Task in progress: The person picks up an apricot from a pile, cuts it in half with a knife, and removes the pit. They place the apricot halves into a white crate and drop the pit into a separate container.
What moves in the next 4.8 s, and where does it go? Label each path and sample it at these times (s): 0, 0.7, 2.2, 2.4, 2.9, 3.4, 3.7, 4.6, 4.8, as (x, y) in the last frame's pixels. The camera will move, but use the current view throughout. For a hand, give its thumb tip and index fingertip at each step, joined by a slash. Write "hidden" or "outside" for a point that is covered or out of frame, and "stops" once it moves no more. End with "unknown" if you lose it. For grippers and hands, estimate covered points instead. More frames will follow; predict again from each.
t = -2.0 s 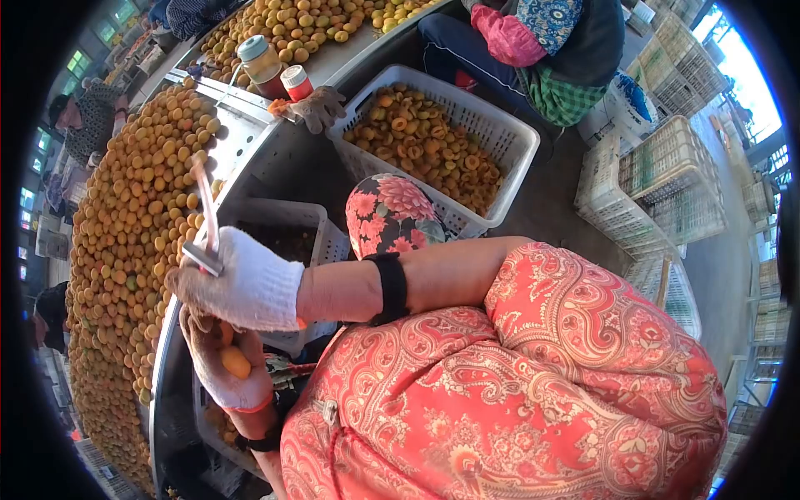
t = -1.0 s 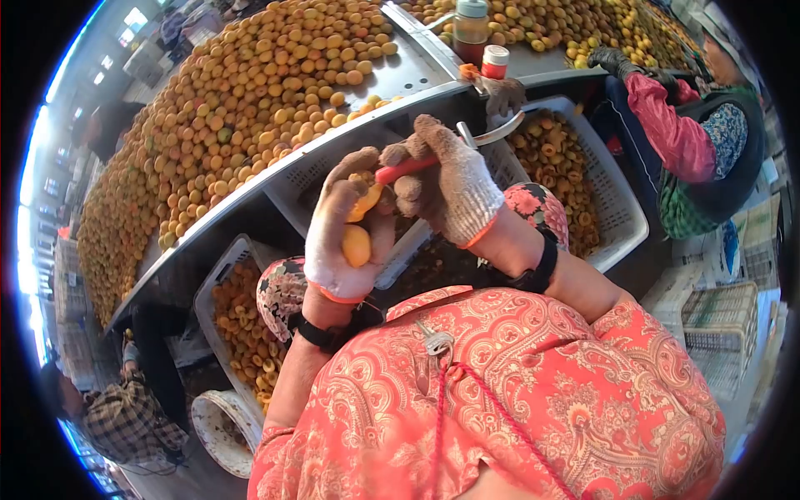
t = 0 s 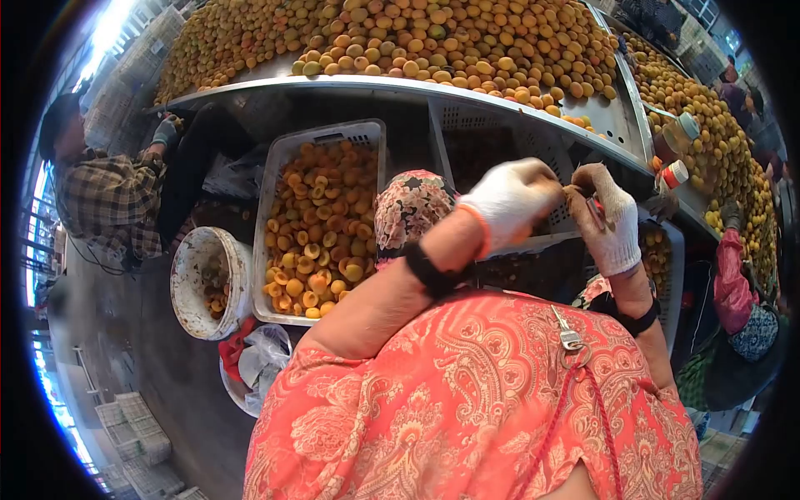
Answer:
curved knife with red handle: (598, 210) (584, 201) (586, 200) (584, 198) (585, 197) (599, 186) (632, 177) (652, 180) (653, 177)
yellow-orange apricot: hidden (556, 95) (556, 95) (556, 95) (556, 95) (587, 116) (589, 108) (599, 185) (602, 181)
left hand: (557, 182)/(554, 189) (436, 53)/(427, 46) (534, 58)/(537, 54) (545, 66)/(543, 61) (572, 87)/(581, 83) (595, 116)/(603, 116) (605, 119)/(611, 113) (623, 207)/(630, 180) (628, 200)/(628, 172)
right hand: (573, 197)/(579, 181) (571, 197)/(580, 206) (590, 212)/(590, 214) (587, 210)/(588, 213) (588, 209)/(587, 213) (602, 200)/(600, 204) (624, 182)/(623, 187) (638, 188)/(628, 187) (644, 187)/(631, 189)

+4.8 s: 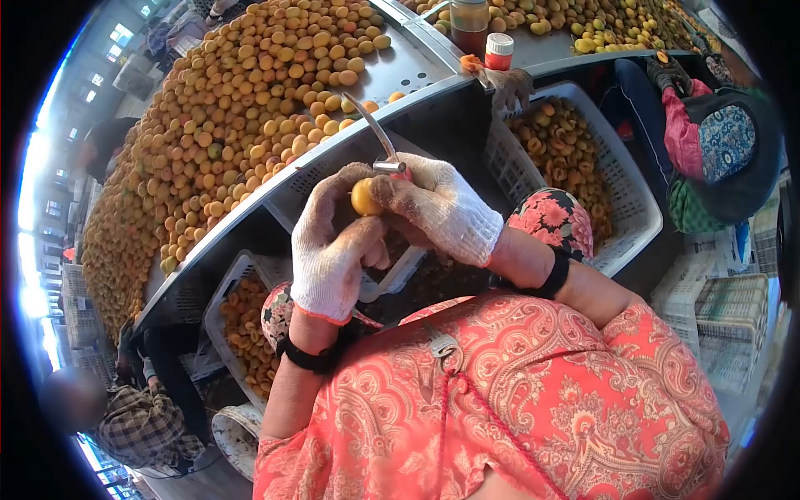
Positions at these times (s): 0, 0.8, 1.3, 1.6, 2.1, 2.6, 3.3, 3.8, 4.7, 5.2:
curved knife with red handle: (389, 154) (368, 204) (374, 204) (378, 200) (378, 187) (378, 173) (374, 162) (382, 142) (351, 181) (335, 211)
yellow-orange apricot: (366, 196) (340, 191) (348, 182) (356, 182) (363, 175) (377, 173) (354, 191) (368, 176) hidden hidden
left hand: (373, 220)/(364, 177) (331, 192)/(346, 183) (329, 184)/(353, 188) (343, 180)/(361, 184) (341, 164)/(367, 171) (359, 165)/(379, 177) (315, 184)/(363, 187) (366, 201)/(361, 159) (357, 185)/(369, 184) (347, 196)/(372, 189)
right hand: (374, 190)/(377, 196) (379, 238)/(392, 227) (387, 228)/(396, 218) (379, 226)/(395, 213) (376, 209)/(388, 197) (385, 196)/(392, 186) (355, 195)/(371, 182) (358, 168)/(368, 183) (373, 225)/(376, 179) (361, 233)/(364, 205)

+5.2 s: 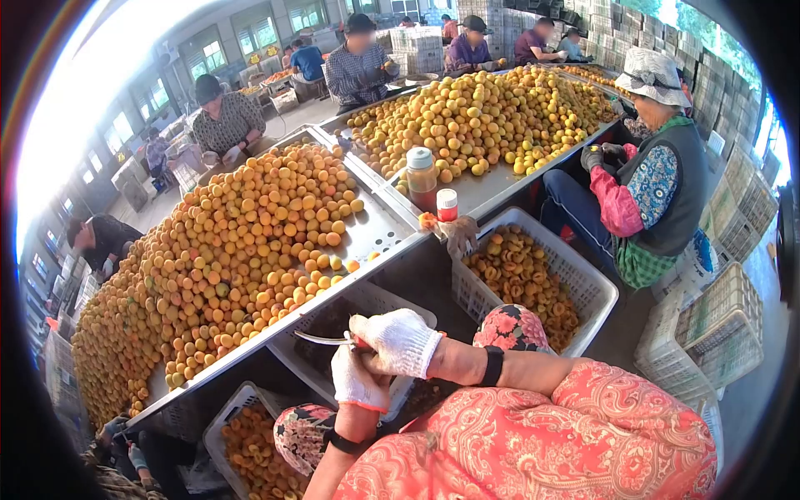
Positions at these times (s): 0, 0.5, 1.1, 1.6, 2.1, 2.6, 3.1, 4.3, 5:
curved knife with red handle: (344, 341) (374, 295) (364, 289) (358, 306) (373, 292) (371, 300) (357, 332) (369, 302) (372, 304)
left hand: (348, 333)/(366, 327) (365, 332)/(361, 319) (355, 323)/(369, 324) (348, 320)/(369, 319) (370, 328)/(364, 310) (360, 325)/(373, 325) (355, 333)/(365, 329) (362, 329)/(361, 314) (363, 336)/(374, 342)
right hand: (363, 355)/(363, 336) (364, 316)/(368, 322) (355, 303)/(355, 310) (358, 323)/(369, 316) (362, 310)/(363, 318) (370, 319)/(376, 310) (368, 347)/(356, 325) (364, 321)/(374, 320) (365, 324)/(366, 327)

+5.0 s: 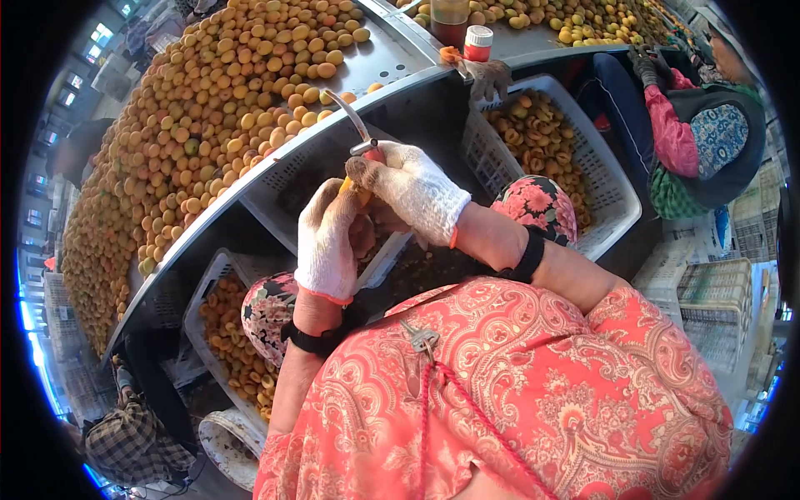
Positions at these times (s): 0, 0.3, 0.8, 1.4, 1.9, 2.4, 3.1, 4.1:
curved knife with red handle: (365, 140) (345, 169) (352, 165) (377, 137) (361, 183) (380, 164) (395, 134) (304, 227)
yellow-orange apricot: (354, 191) (357, 198) (360, 238) (276, 242) hidden hidden hidden hidden
large orange apricot: hidden hidden hidden hidden hidden hidden (276, 79) (236, 213)
left hand: (347, 187)/(362, 196) (331, 186)/(352, 206) (348, 188)/(366, 188) (268, 245)/(277, 223) (151, 288)/(148, 281) (265, 90)/(276, 75) (284, 95)/(285, 71) (261, 236)/(231, 178)
right hand: (351, 168)/(353, 174) (357, 206)/(360, 180) (356, 197)/(363, 192) (369, 168)/(371, 181) (368, 204)/(380, 190) (390, 181)/(398, 175) (400, 150)/(402, 152) (314, 255)/(335, 255)

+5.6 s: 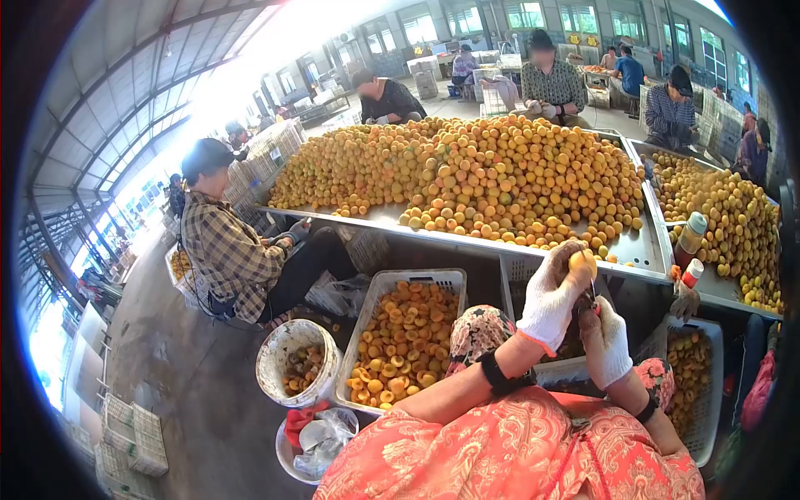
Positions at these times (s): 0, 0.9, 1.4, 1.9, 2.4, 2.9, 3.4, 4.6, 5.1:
curved knife with red handle: (592, 294) (593, 290) (601, 290) (609, 289) (610, 292) (608, 290) (609, 295) (628, 257) (625, 257)
large orange apricot: (582, 264) (591, 262) (599, 265) (602, 260) (611, 264) (610, 267) (606, 274) hidden hidden
left hand: (584, 266)/(580, 245) (582, 250)/(592, 260) (592, 254)/(597, 260) (597, 257)/(603, 258) (608, 260)/(611, 250) (603, 256)/(608, 263) (601, 263)/(606, 273) (614, 297)/(617, 267) (610, 279)/(615, 266)
right hand: (584, 312)/(587, 320) (591, 302)/(596, 303) (600, 300)/(605, 306) (608, 300)/(610, 299) (609, 301)/(608, 308) (605, 304)/(611, 307) (605, 304)/(608, 308) (620, 268)/(612, 269) (617, 263)/(610, 271)

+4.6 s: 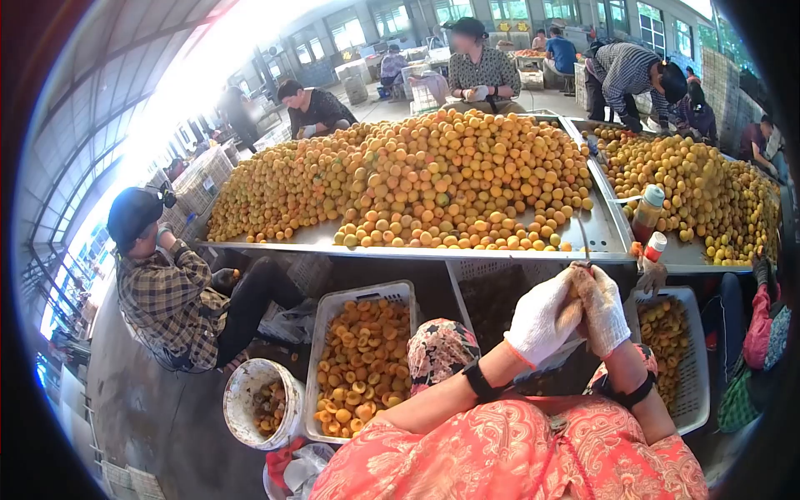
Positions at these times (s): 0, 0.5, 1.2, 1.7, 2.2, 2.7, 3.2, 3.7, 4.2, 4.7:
curved knife with red handle: (586, 256) (582, 255) (586, 261) (573, 271) (573, 271) (565, 291) (600, 267) (635, 262) (652, 264) (653, 267)
large orange apricot: hidden hidden hidden hidden hidden hidden (572, 308) (566, 304) (575, 313) (589, 318)
left hand: (576, 302)/(575, 269) (568, 281)/(571, 264) (563, 281)/(574, 293) (553, 277)/(576, 296) (553, 278)/(575, 292) (567, 290)/(581, 316) (570, 288)/(576, 312) (561, 282)/(577, 290) (575, 288)/(582, 299) (593, 297)/(597, 302)
right hand: (578, 270)/(569, 272) (574, 264)/(567, 272) (577, 273)/(577, 285) (565, 279)/(568, 290) (567, 284)/(572, 292) (569, 298)/(578, 294) (592, 275)/(590, 278) (616, 261)/(610, 269) (635, 249)/(627, 263) (640, 249)/(636, 282)

